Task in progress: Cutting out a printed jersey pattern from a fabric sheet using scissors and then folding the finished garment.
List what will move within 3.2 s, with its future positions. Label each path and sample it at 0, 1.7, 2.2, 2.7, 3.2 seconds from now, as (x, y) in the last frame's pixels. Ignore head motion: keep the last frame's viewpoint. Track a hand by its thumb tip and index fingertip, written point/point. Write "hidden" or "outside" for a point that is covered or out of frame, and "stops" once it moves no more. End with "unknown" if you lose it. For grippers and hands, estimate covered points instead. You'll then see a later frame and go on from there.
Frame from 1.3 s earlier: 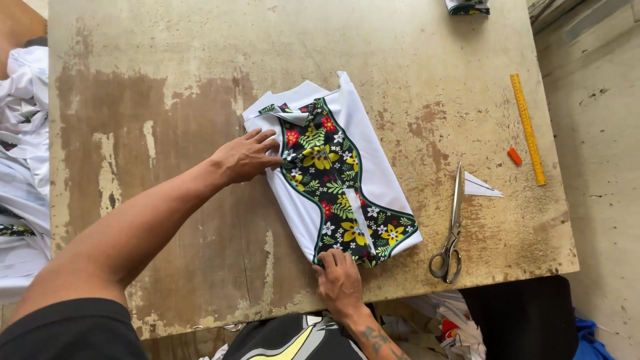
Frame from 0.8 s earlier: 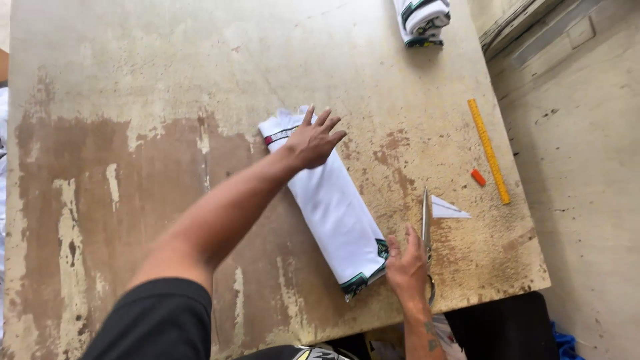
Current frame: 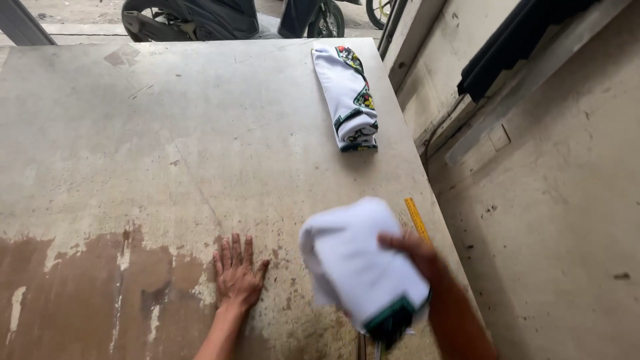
white jersey with black floral panel: (365, 268) (359, 94) (351, 88) (348, 84) hidden
right hand: (381, 240)/(363, 242) (341, 70)/(355, 57) (330, 58)/(348, 50) (349, 83)/(360, 61) outside/(370, 355)

